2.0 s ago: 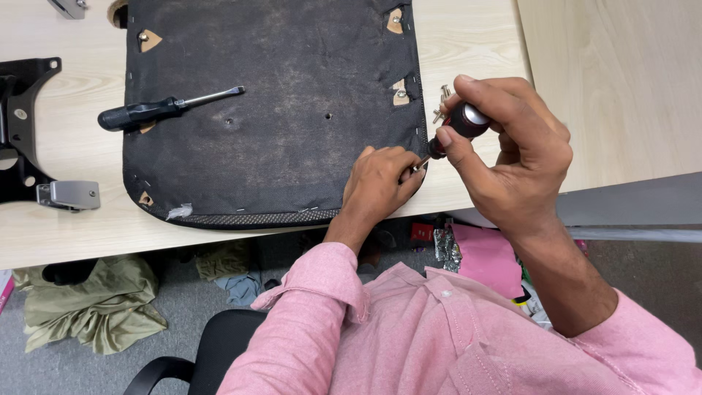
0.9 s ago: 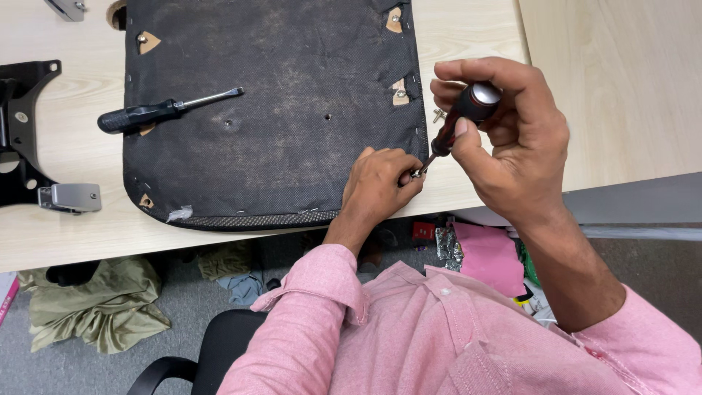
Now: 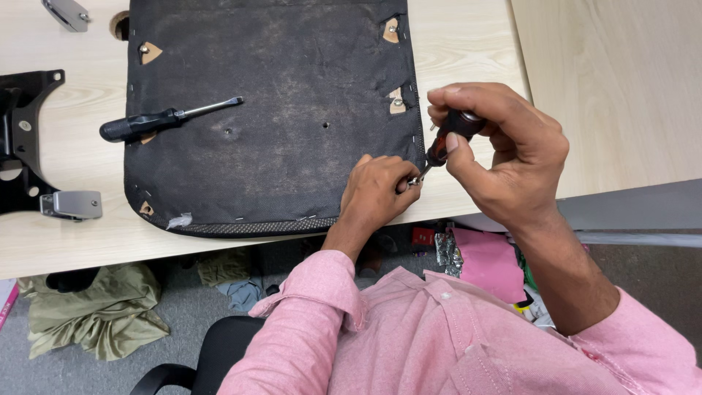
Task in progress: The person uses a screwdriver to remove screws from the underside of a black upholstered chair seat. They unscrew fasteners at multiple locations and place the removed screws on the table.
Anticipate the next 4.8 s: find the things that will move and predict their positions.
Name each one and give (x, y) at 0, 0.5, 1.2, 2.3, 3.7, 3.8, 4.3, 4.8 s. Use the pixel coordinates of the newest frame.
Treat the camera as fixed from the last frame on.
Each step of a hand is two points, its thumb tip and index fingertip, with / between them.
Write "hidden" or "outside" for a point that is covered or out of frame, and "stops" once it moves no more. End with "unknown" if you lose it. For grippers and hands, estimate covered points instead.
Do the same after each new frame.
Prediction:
left hand: (417, 188)/(413, 182) (418, 188)/(414, 182) (417, 188)/(413, 184) (425, 182)/(414, 178) (422, 181)/(415, 178) (421, 182)/(415, 178) (424, 180)/(421, 170) (429, 184)/(418, 179)
right hand: (449, 134)/(448, 96) (453, 137)/(465, 96) (457, 128)/(469, 90) (442, 142)/(460, 93) (454, 127)/(468, 93) (461, 130)/(467, 98) (469, 125)/(478, 92) (459, 137)/(464, 96)

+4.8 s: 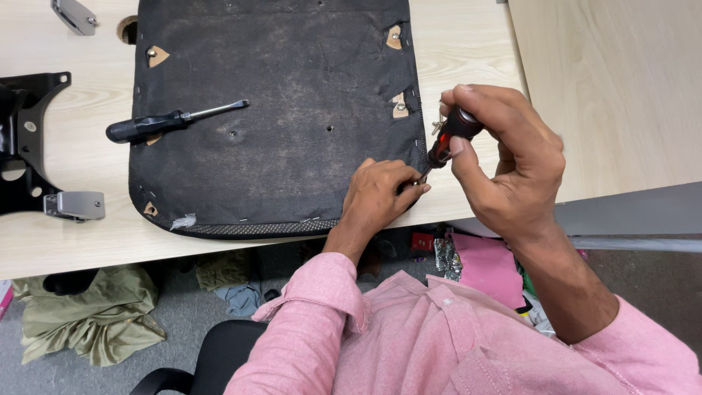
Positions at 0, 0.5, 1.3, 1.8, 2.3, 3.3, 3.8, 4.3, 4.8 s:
red and black screwdriver: (441, 148) (436, 148) (478, 117) (500, 72) (503, 91) (489, 93) (458, 80) (437, 54) (415, 16)
silver screw: (417, 183) (411, 182) (400, 149) (446, 119) stops
silver screw: (400, 105) (400, 105) (400, 105) (400, 105) (400, 105) hidden hidden hidden (403, 69)
left hand: (429, 189)/(417, 184) (429, 186)/(405, 183) (417, 151)/(401, 157) (452, 121)/(443, 118) (443, 124)/(445, 119) (414, 93)/(412, 80) (395, 98)/(393, 87) (396, 91)/(390, 86) (398, 93)/(391, 88)
right hand: (457, 143)/(462, 103) (447, 136)/(451, 98) (545, 75)/(555, 67) (546, 101)/(549, 107) (541, 115)/(546, 123) (540, 100)/(541, 100) (473, 84)/(484, 66) (445, 52)/(453, 24) outside

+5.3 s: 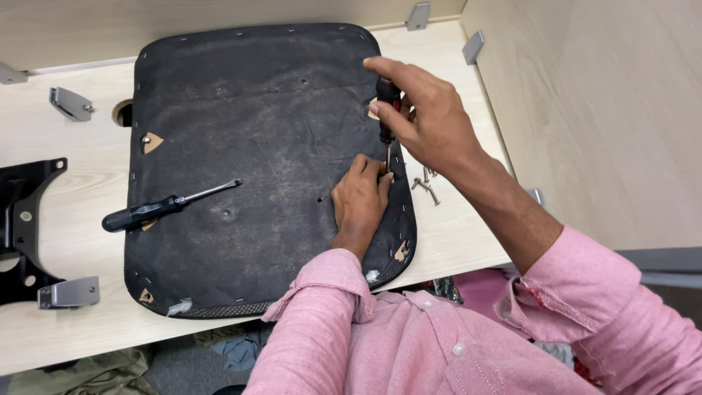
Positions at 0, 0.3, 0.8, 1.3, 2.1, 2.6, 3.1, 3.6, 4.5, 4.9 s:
red and black screwdriver: (387, 127) (394, 141) (397, 141) (403, 128) (402, 121) (398, 112) (393, 118) (390, 117) (392, 110) (394, 112)
right hand: (372, 106)/(367, 63) (380, 134)/(374, 94) (390, 130)/(382, 82) (395, 117)/(392, 73) (400, 105)/(403, 70) (409, 106)/(402, 71) (389, 104)/(392, 66) (390, 101)/(391, 67) (400, 99)/(401, 64) (396, 96)/(404, 54)

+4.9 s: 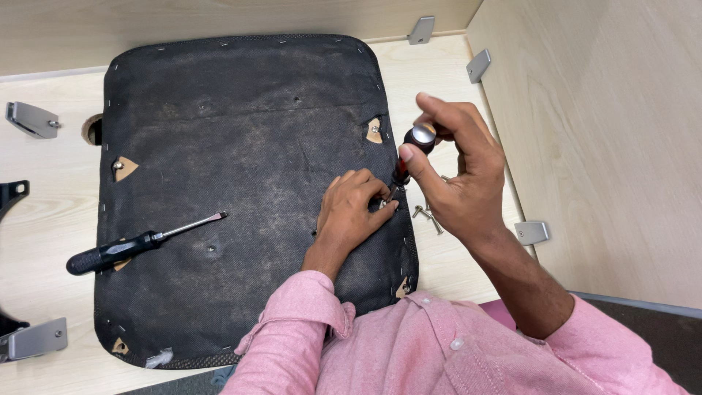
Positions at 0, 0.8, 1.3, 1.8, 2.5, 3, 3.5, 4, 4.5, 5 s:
right hand: (406, 148)/(417, 103) (402, 146)/(407, 110) (406, 146)/(411, 114) (408, 146)/(413, 116) (404, 153)/(409, 121) (412, 146)/(412, 117) (419, 149)/(416, 115) (430, 138)/(417, 114) (408, 148)/(412, 114) (403, 146)/(406, 113)

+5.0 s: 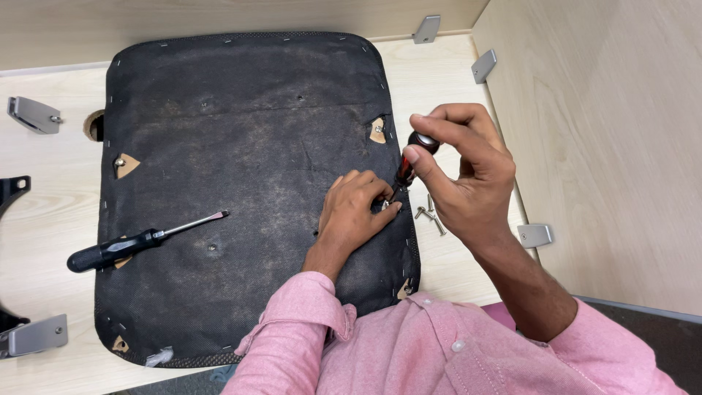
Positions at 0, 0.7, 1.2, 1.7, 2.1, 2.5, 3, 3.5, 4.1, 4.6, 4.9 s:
red and black screwdriver: (405, 171) (404, 176) (404, 172) (402, 166) (408, 166) (429, 173) (417, 170) (409, 164) (393, 177) (408, 166) (407, 163)
left hand: (397, 208)/(387, 199) (396, 214)/(389, 201) (387, 214)/(394, 167) (386, 217)/(393, 190) (380, 198)/(389, 191) (373, 195)/(382, 190) (387, 213)/(395, 197) (399, 203)/(395, 193) (400, 204)/(390, 193) stops
right hand: (407, 145)/(411, 113) (395, 158)/(398, 136) (400, 151)/(400, 127) (415, 150)/(406, 120) (414, 145)/(409, 126) (459, 123)/(469, 165) (456, 100)/(429, 125) (433, 97)/(415, 59) (387, 111)/(377, 147) (416, 123)/(419, 120) (412, 127)/(402, 116)

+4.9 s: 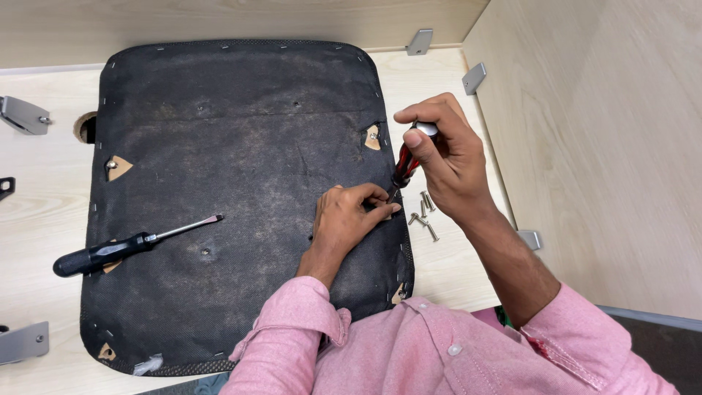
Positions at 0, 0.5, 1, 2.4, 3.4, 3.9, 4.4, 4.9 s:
left hand: (396, 208)/(383, 200) (394, 212)/(387, 186) (393, 211)/(389, 195) (387, 218)/(388, 203) (390, 218)/(384, 203) (384, 219)/(388, 199) stops
right hand: (411, 132)/(400, 122) (402, 158)/(373, 146) (380, 184)/(376, 171) (428, 149)/(411, 123) (430, 151)/(423, 126) (404, 156)/(410, 125) (429, 153)/(418, 124) (403, 155)/(410, 128)

